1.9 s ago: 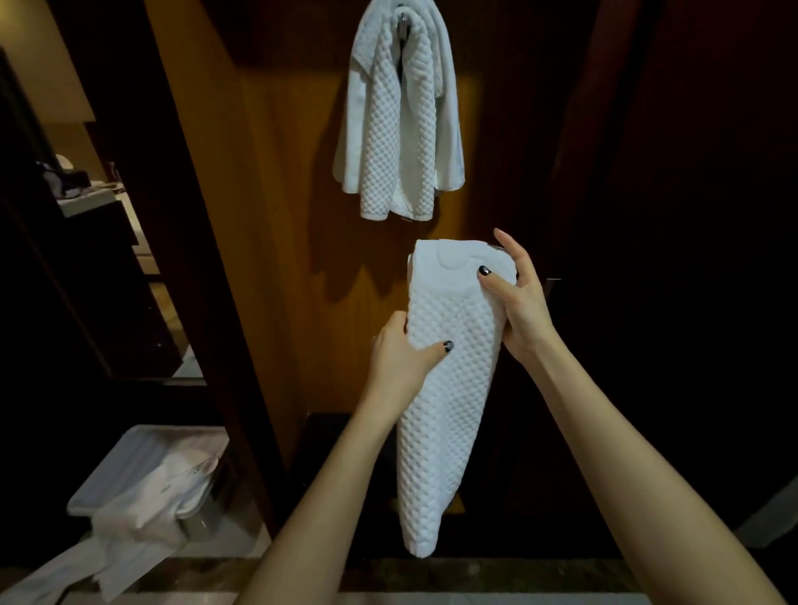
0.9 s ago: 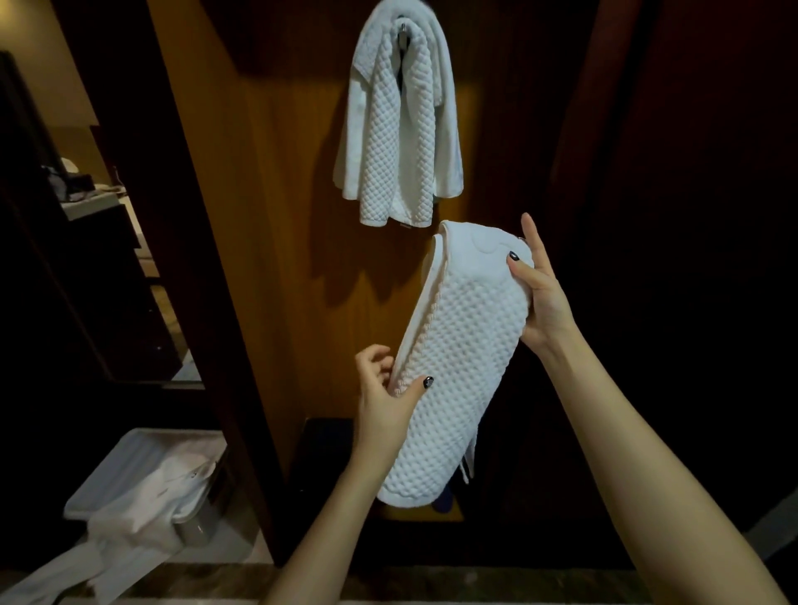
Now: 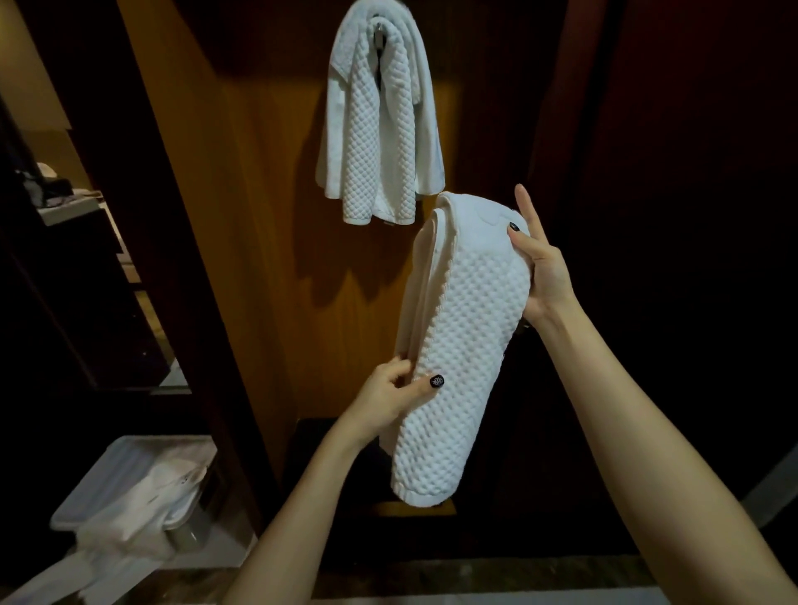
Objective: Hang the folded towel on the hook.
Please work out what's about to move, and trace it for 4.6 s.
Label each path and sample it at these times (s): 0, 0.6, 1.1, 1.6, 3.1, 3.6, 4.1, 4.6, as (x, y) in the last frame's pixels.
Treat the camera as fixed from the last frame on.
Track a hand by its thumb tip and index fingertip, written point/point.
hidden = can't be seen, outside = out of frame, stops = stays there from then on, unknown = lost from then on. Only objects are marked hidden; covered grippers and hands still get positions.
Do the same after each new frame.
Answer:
white waffle-textured towel: (466, 322) (444, 321) (452, 252) (416, 124) (341, 2) outside outside outside
left hand: (448, 375)/(444, 377) (366, 361)/(400, 344) (381, 327)/(386, 284) (323, 178)/(319, 162) (284, 44)/(285, 52) (276, 22)/(277, 36) outside outside
right hand: (499, 230)/(510, 192) (503, 250)/(486, 254) (537, 177)/(521, 177) (515, 99)/(533, 81) outside outside outside outside

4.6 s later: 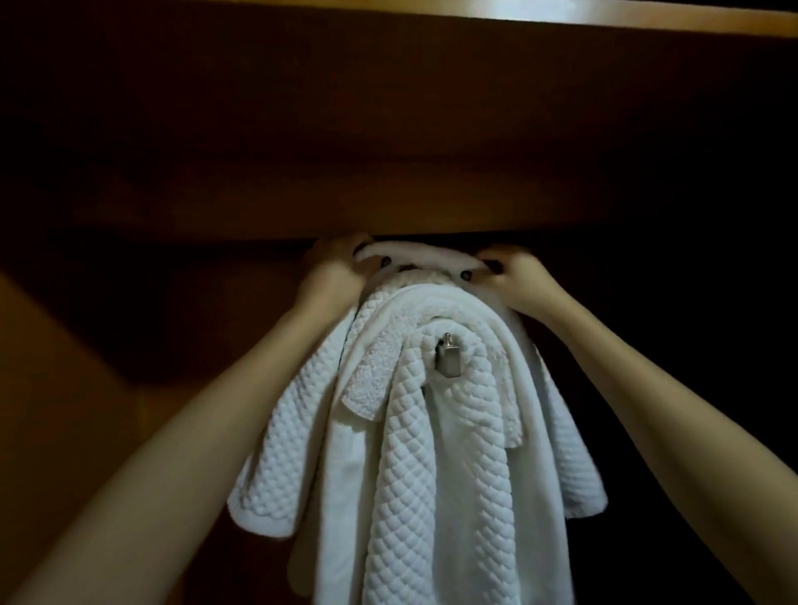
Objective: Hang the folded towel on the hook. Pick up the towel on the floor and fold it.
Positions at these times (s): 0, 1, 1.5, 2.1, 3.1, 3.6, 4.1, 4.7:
white waffle-textured towel: (418, 257) (415, 267) (411, 270) (295, 566) stops
left hand: (381, 257)/(377, 260) (313, 436)/(316, 406) (342, 519)/(368, 502) unknown
right hand: (468, 272)/(468, 264) (546, 384)/(529, 363) (600, 452)/(558, 439) outside unknown

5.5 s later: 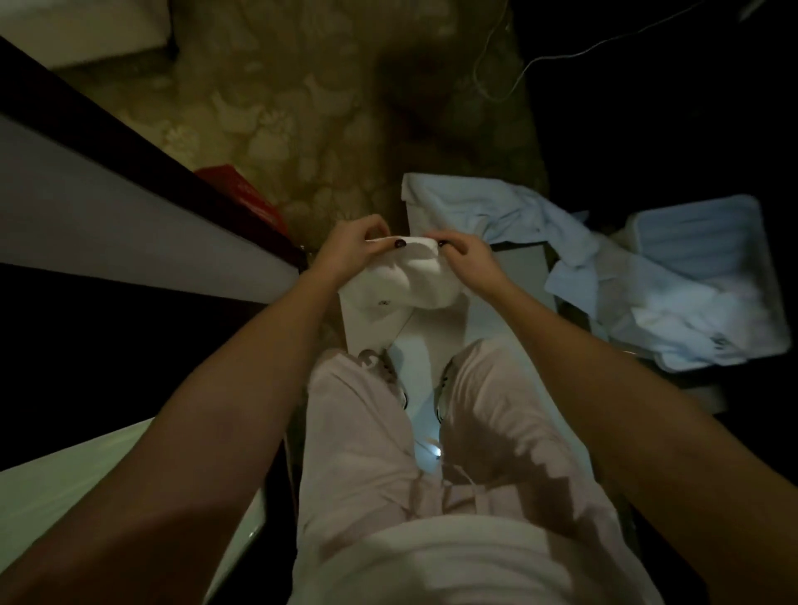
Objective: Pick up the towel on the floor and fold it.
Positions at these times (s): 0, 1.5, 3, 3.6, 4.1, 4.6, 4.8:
small white washcloth: (394, 284) outside hidden hidden hidden hidden hidden
left hand: (399, 237)/(391, 240) outside unknown
right hand: (440, 245)/(427, 238) outside unknown

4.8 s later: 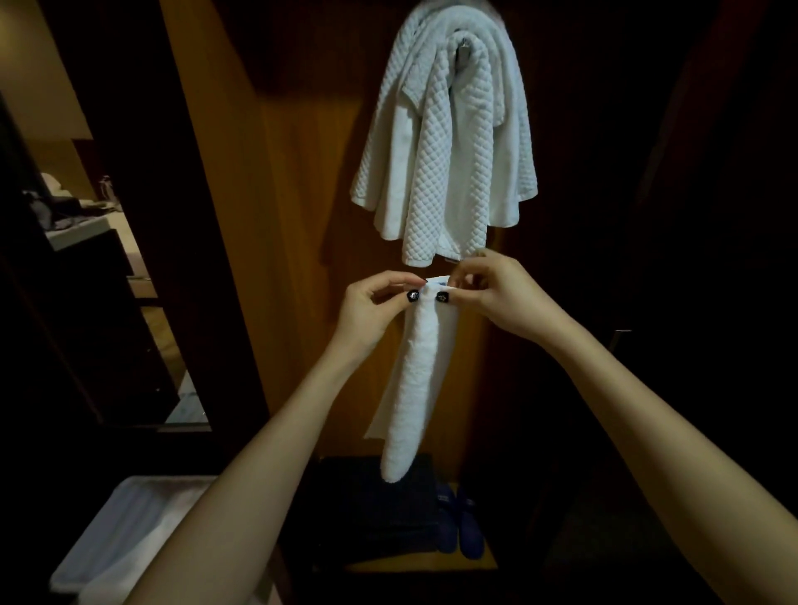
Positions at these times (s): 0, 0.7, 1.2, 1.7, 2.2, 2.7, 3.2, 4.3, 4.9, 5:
small white washcloth: (415, 374) (424, 355) (459, 342) (482, 309) (480, 300) (486, 285) (500, 273) (492, 140) outside outside
left hand: (416, 295)/(421, 275) (424, 276)/(416, 252) (441, 282)/(422, 251) (462, 308)/(440, 334) (453, 317)/(447, 313) (467, 317)/(451, 314) (459, 324)/(452, 317) (401, 163)/(393, 164) outside outside
right hand: (438, 294)/(450, 295) (444, 289)/(469, 280) (460, 244)/(479, 181) (490, 217)/(486, 172) (509, 209)/(509, 169) (515, 197)/(521, 157) (537, 191)/(542, 158) (605, 106)/(579, 91) outside outside

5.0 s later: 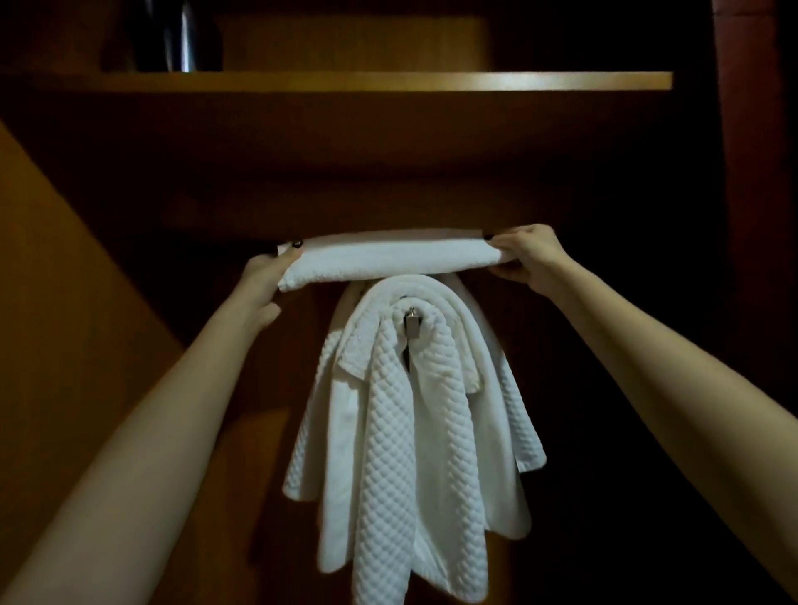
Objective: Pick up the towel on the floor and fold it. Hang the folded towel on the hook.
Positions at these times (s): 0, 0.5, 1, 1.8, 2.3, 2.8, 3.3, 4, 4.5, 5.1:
small white washcloth: (393, 253) (401, 271) (401, 265) (375, 292) stops
left hand: (303, 248)/(308, 253) (327, 317)/(327, 294) (379, 292)/(382, 268) (367, 428)/(368, 368) outside unknown
right hand: (486, 243)/(489, 239) (478, 316)/(476, 307) (443, 286)/(434, 276) (466, 426)/(462, 355) outside unknown

